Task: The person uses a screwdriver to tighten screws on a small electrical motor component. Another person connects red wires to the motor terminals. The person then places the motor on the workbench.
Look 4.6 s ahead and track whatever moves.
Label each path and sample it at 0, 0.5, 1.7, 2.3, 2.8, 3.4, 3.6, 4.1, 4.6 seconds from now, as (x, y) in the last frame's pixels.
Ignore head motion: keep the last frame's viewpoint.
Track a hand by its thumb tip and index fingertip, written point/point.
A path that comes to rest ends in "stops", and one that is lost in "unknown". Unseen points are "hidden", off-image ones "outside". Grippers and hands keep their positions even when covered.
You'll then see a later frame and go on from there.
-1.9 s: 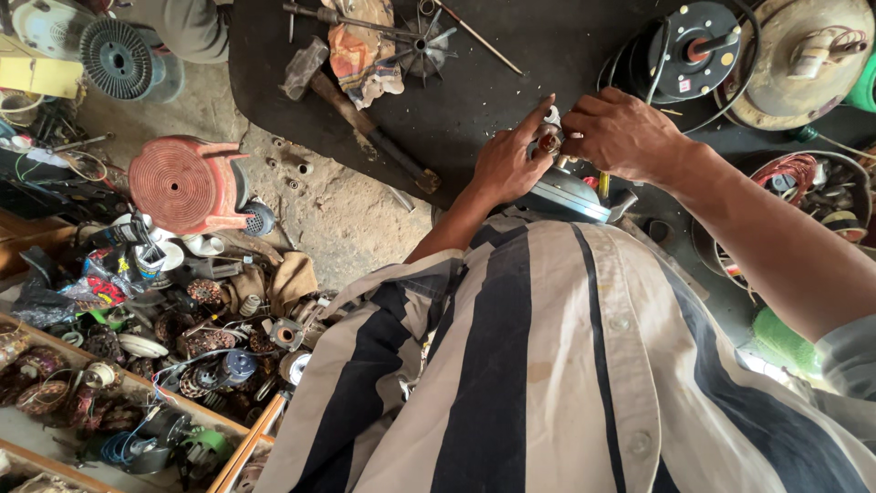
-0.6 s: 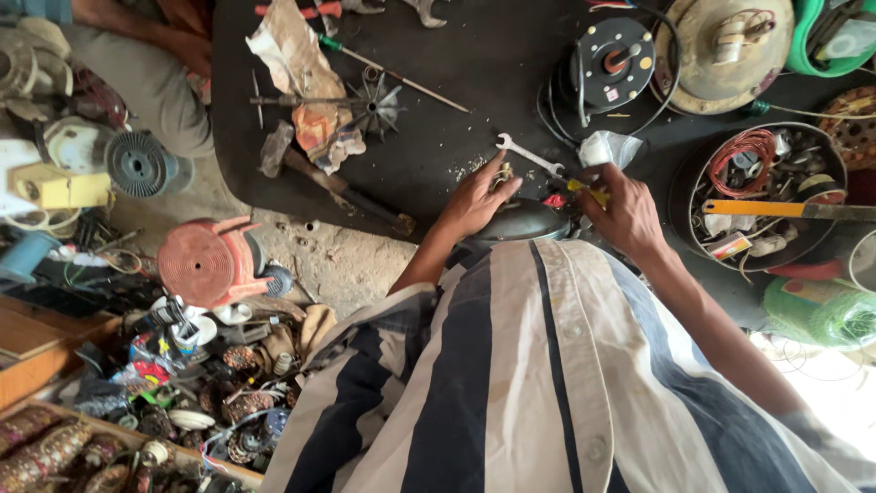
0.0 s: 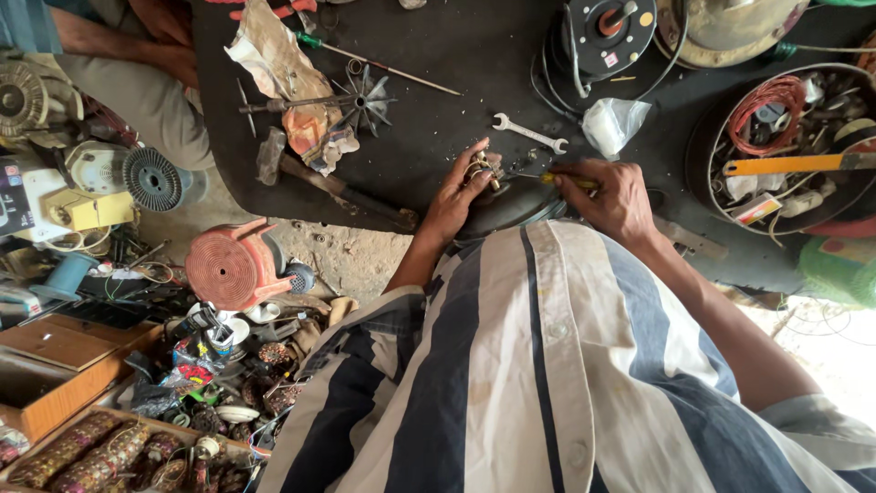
yellow-handled screwdriver: (553, 178) (546, 178) (531, 162) (532, 162) (534, 179) (517, 173) stops
left hand: (486, 173)/(487, 141) (486, 173)/(487, 140) (487, 175)/(487, 141) (486, 180)/(488, 142) (491, 180)/(493, 144) (494, 185)/(491, 147) stops
right hand: (559, 183)/(555, 169) (552, 180)/(550, 169) (539, 170)/(535, 155) (537, 170)/(534, 154) (543, 171)/(533, 158) (517, 179)/(513, 169) stops

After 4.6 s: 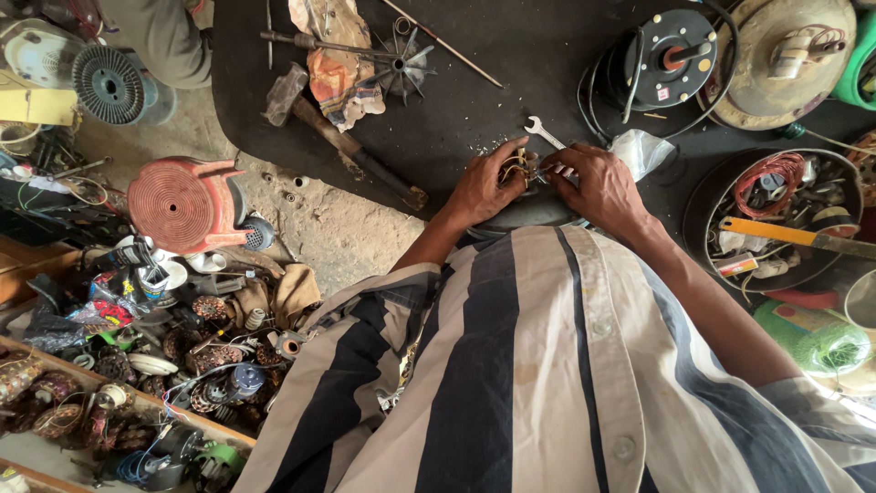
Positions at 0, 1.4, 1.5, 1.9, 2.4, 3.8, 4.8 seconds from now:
yellow-handled screwdriver: (558, 170) (599, 171) (600, 175) (584, 179) (581, 181) (570, 178) hidden
right hand: (550, 177)/(547, 165) (605, 178)/(603, 164) (606, 185)/(608, 165) (582, 186)/(586, 174) (581, 190)/(581, 174) (562, 189)/(586, 185) (567, 185)/(550, 171)

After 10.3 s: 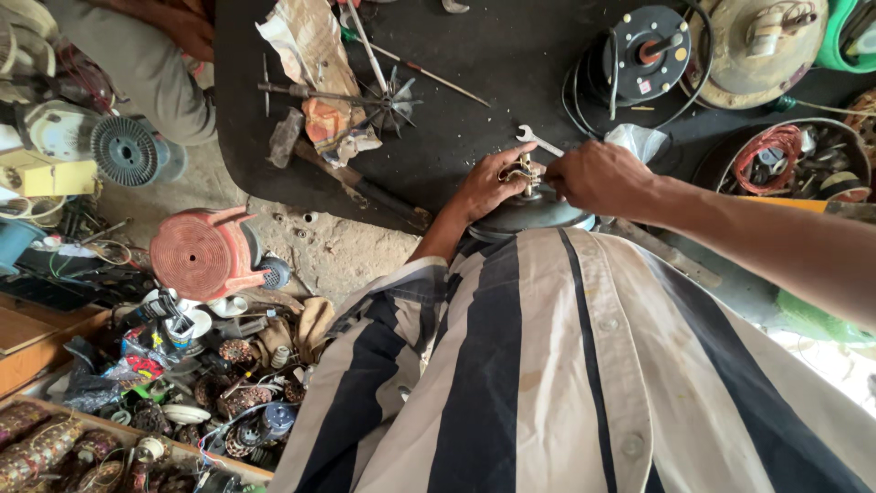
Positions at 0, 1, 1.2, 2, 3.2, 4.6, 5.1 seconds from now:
round grey-blue fan motor: (532, 208) (528, 213) (525, 211) (528, 210) (561, 167) (612, 217) (556, 155)
left hand: (531, 179)/(536, 143) (507, 171)/(538, 152) (505, 168)/(530, 140) (501, 254)/(460, 187) (475, 240)/(518, 147) (489, 208)/(568, 170) (412, 190)/(485, 157)
right hand: (553, 184)/(551, 182) (650, 201)/(650, 182) (609, 181)/(606, 162) (516, 160)/(520, 168) (619, 167)/(613, 147) (812, 400)/(716, 330) (563, 190)/(557, 167)

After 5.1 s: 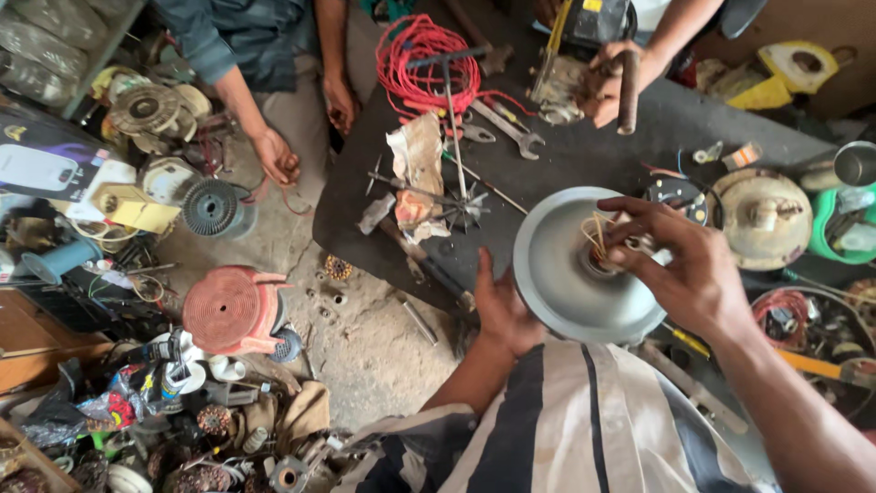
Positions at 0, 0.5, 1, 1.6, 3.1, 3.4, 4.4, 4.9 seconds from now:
round grey-blue fan motor: (594, 264) (531, 276) (523, 261) (521, 262) (521, 262) (521, 262) (527, 254) (521, 228)
yellow-handled screwdriver: (683, 337) (683, 337) (683, 337) (670, 302) (558, 262) (535, 274) (531, 264) (528, 240)
left hand: (481, 253)/(543, 244) (495, 249)/(507, 246) (495, 234)/(490, 225) (454, 256)/(455, 245) (421, 414)/(415, 408) (437, 405)/(431, 397) (439, 409)/(434, 402) (439, 423)/(433, 416)
right hand: (615, 256)/(612, 240) (552, 262)/(557, 255) (564, 257)/(574, 238) (680, 308)/(682, 304) (555, 263)/(556, 253) (543, 266)/(550, 267) (547, 249)/(551, 280) (549, 227)/(542, 249)

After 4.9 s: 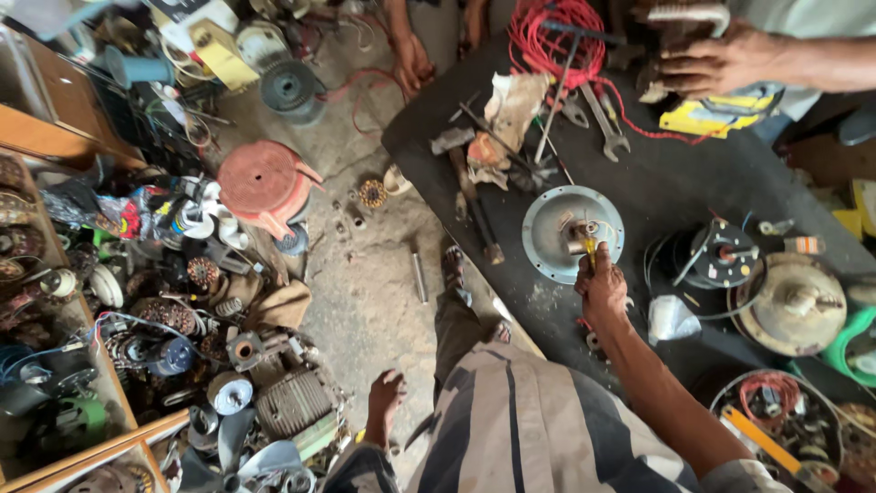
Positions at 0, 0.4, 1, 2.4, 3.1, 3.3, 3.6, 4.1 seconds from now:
round grey-blue fan motor: (572, 234) (573, 193) (567, 264) (552, 266) stops
yellow-handled screwdriver: (590, 245) (588, 207) (585, 278) (660, 350) (667, 355) (679, 356) (698, 358) (698, 358)
left hand: (405, 370)/(400, 360) (399, 379)/(394, 372) (401, 377)/(396, 369) (408, 325)/(403, 315) (406, 345)/(399, 335) (409, 350)/(403, 340) (413, 354)/(406, 346) (413, 358)/(407, 350)
right hand: (607, 245)/(588, 261) (603, 207)/(584, 224) (597, 276)/(579, 300) (647, 359)/(657, 368) (657, 362)/(675, 359) (656, 351)/(667, 340) (644, 334)/(645, 320) (629, 319)/(631, 308)

